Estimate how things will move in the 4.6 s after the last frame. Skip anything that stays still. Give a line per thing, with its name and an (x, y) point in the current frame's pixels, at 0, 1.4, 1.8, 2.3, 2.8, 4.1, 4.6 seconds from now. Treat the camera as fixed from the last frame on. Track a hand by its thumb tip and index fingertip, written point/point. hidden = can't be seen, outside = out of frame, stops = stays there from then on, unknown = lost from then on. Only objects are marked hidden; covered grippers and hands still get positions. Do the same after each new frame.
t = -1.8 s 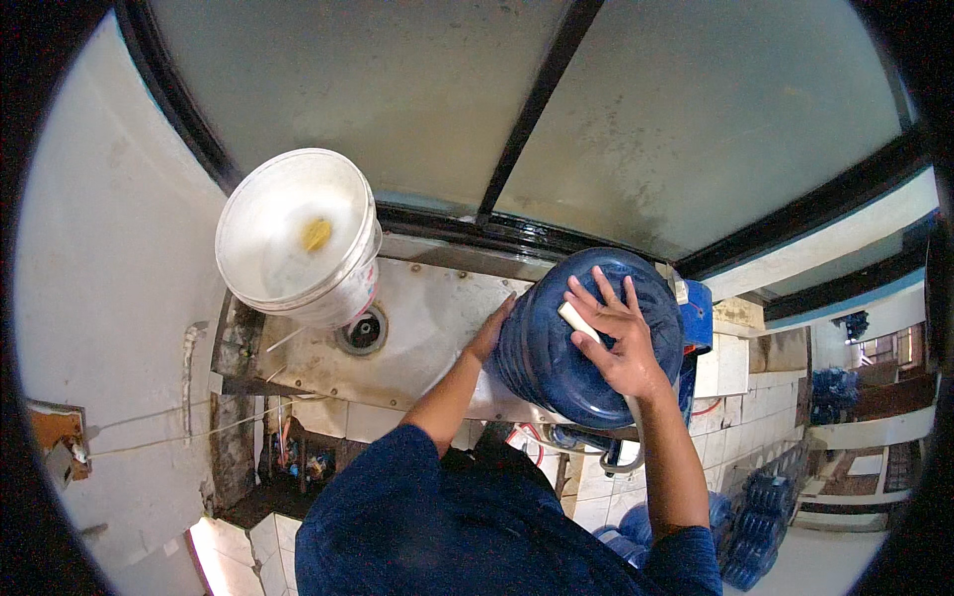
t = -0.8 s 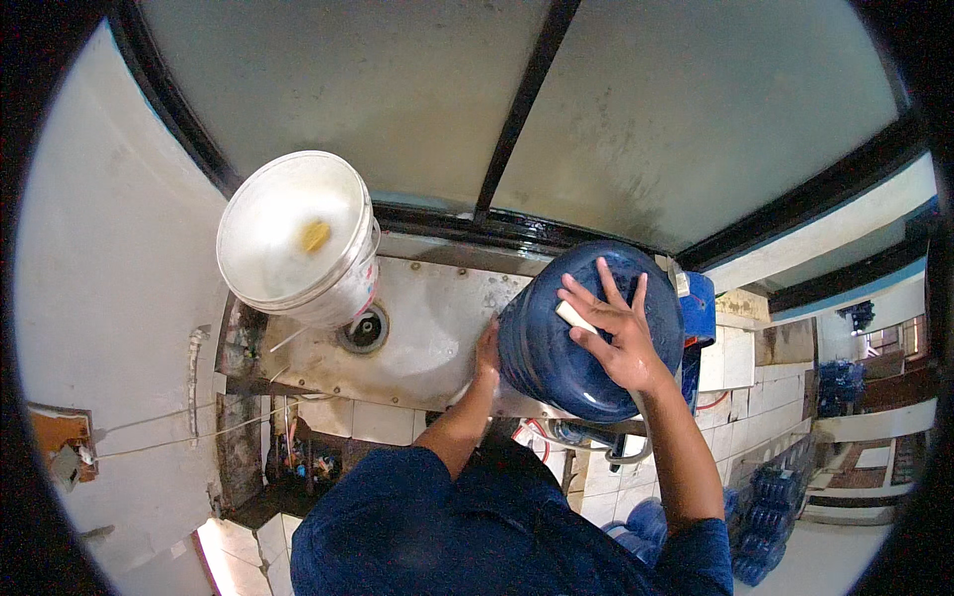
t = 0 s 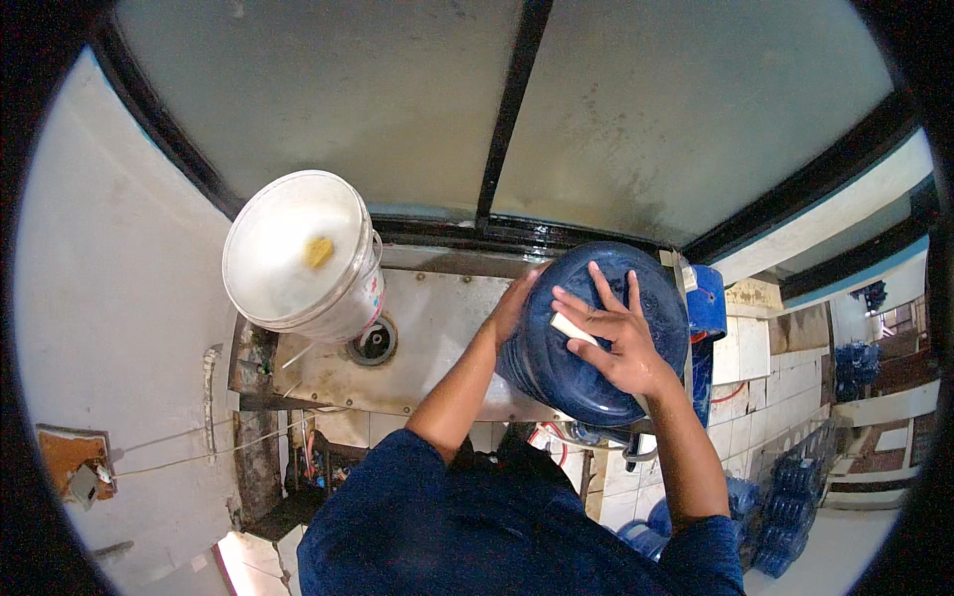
hose with white nozzle: (571, 328) (579, 318) (581, 326) (579, 323) (578, 325) (572, 324) (576, 347)
left hand: (531, 266)/(559, 271) (519, 315)/(534, 301) (505, 303)/(557, 257) (530, 322)/(543, 284) (554, 268)/(569, 265) (562, 269)/(580, 277) (518, 318)/(525, 302)

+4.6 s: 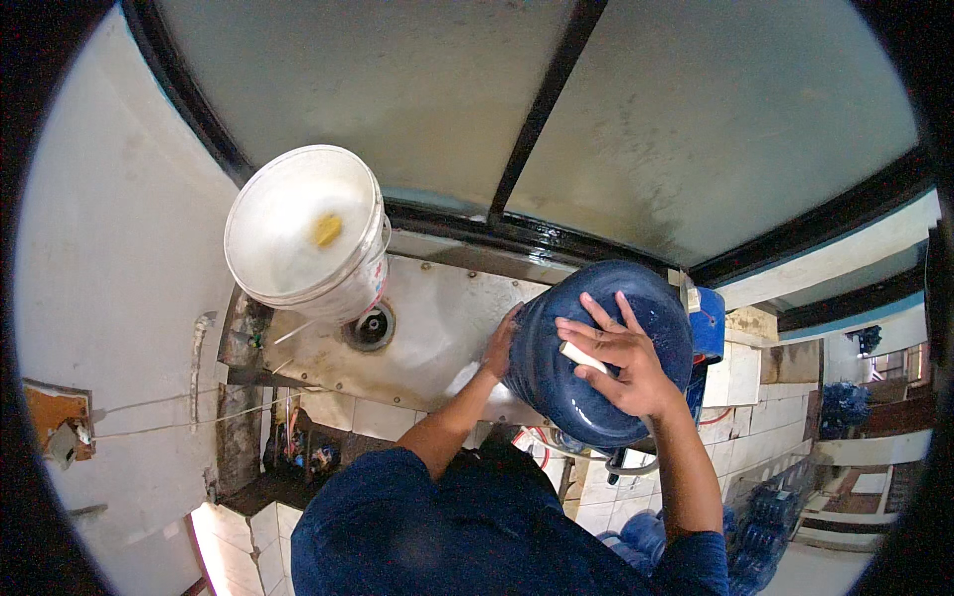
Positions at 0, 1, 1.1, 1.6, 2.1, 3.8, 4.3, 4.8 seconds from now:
hose with white nozzle: (581, 356) (584, 345) (586, 343) (596, 340) (586, 337) stops
left hand: (519, 318)/(528, 303) (523, 304)/(538, 298) (510, 313)/(520, 305) (535, 301)/(549, 301) (511, 322)/(526, 306) (571, 267)/(583, 277) (526, 308)/(541, 299) (505, 319)/(516, 311)
right hand: (584, 372)/(562, 335) (584, 361)/(570, 320) (584, 359)/(569, 320) (595, 354)/(584, 314) (585, 351)/(574, 309) stops

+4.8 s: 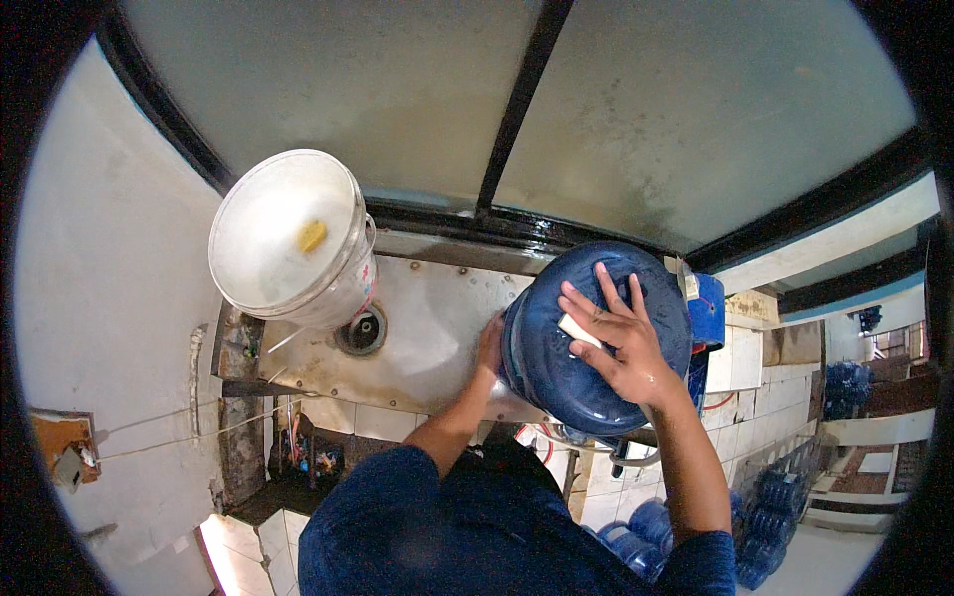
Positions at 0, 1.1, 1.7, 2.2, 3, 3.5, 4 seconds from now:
hose with white nozzle: (578, 329) (581, 334) (579, 330) (580, 325) (606, 316) (589, 312) (587, 303)
left hand: (501, 316)/(513, 307) (525, 326)/(518, 301) (520, 307)/(537, 283) (589, 245)/(608, 236) (541, 287)/(567, 271) (575, 260)/(603, 245) (545, 273)/(566, 272)
right hand: (576, 349)/(561, 305) (579, 353)/(565, 309) (578, 348)/(564, 305) (577, 342)/(564, 300) (601, 333)/(592, 289) (585, 328)/(578, 284) (582, 318)/(576, 275)

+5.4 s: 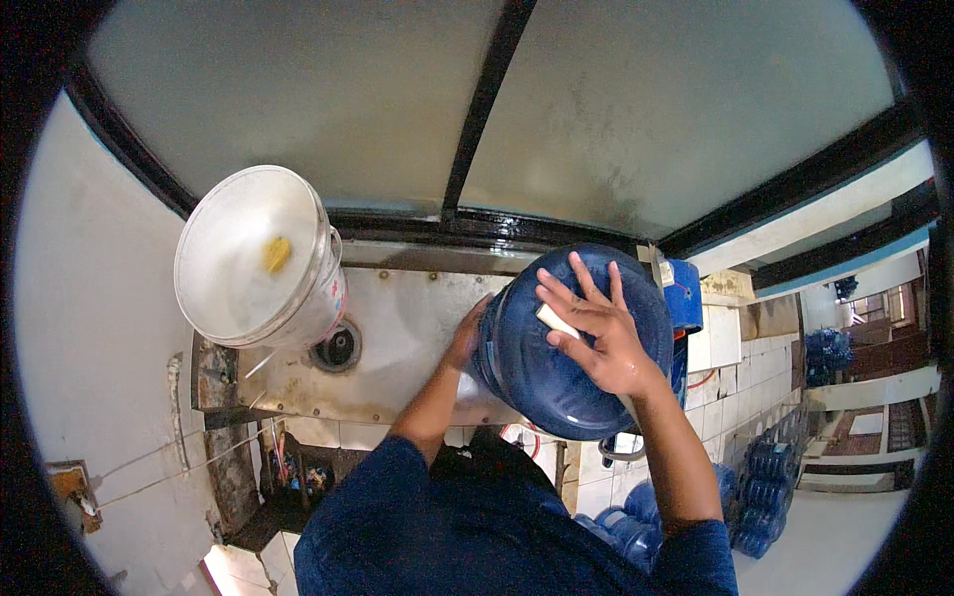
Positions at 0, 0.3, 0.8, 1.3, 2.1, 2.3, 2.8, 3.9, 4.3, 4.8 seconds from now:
left hand: (491, 306)/(505, 298) (491, 313)/(500, 305) (491, 302)/(518, 303) (475, 330)/(485, 314) (490, 309)/(501, 292) (494, 316)/(507, 295) (513, 296)/(528, 275) (504, 290)/(524, 290) (477, 320)/(490, 312) (487, 303)/(506, 299)

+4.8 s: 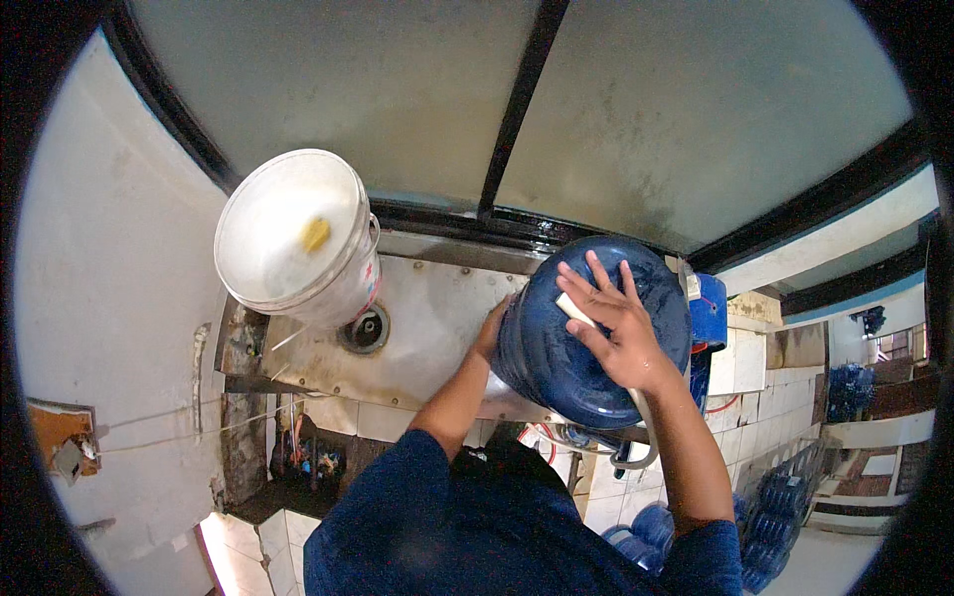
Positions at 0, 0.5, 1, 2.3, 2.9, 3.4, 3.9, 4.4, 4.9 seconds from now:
hose with white nozzle: (574, 310) (575, 312) (574, 319) (583, 316) (579, 321) (575, 326) (577, 332) (577, 337) (576, 342)
left hand: (513, 299)/(532, 297) (513, 289)/(542, 276) (587, 247)/(612, 245) (550, 257)/(571, 234) (540, 276)/(553, 272) (534, 283)/(552, 277) (529, 295)/(545, 289) (505, 309)/(521, 300) (525, 300)/(545, 302)

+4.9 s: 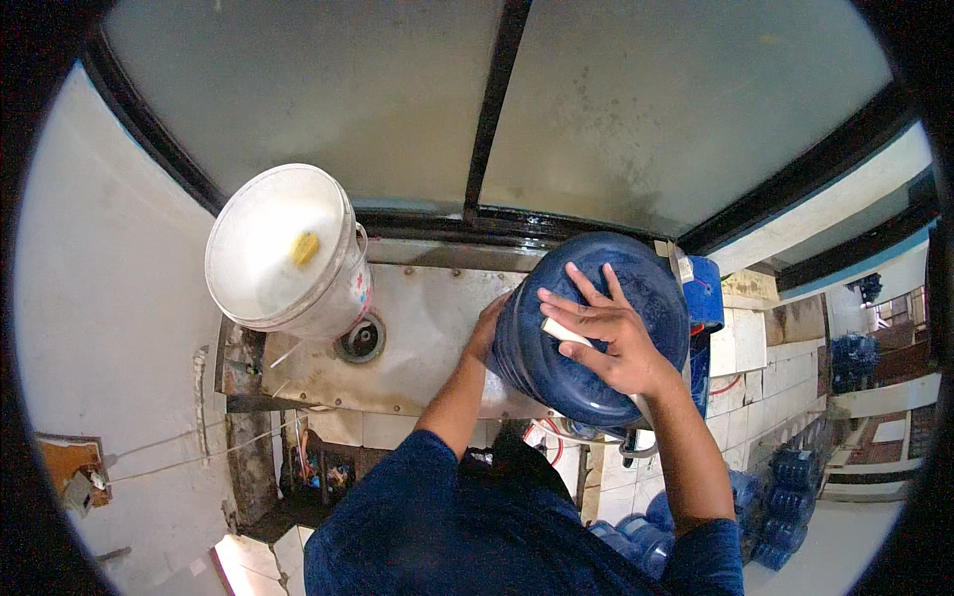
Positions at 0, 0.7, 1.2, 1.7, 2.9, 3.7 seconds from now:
left hand: (512, 295)/(532, 295) (497, 301)/(515, 291) (505, 267)/(543, 267) (546, 226)/(575, 226) (498, 299)/(517, 294) (493, 296)/(519, 281)
right hand: (565, 350)/(543, 314) (565, 337)/(543, 301) (562, 337)/(541, 299) (559, 332)/(537, 296) (558, 340)/(538, 305) (564, 333)/(546, 299)

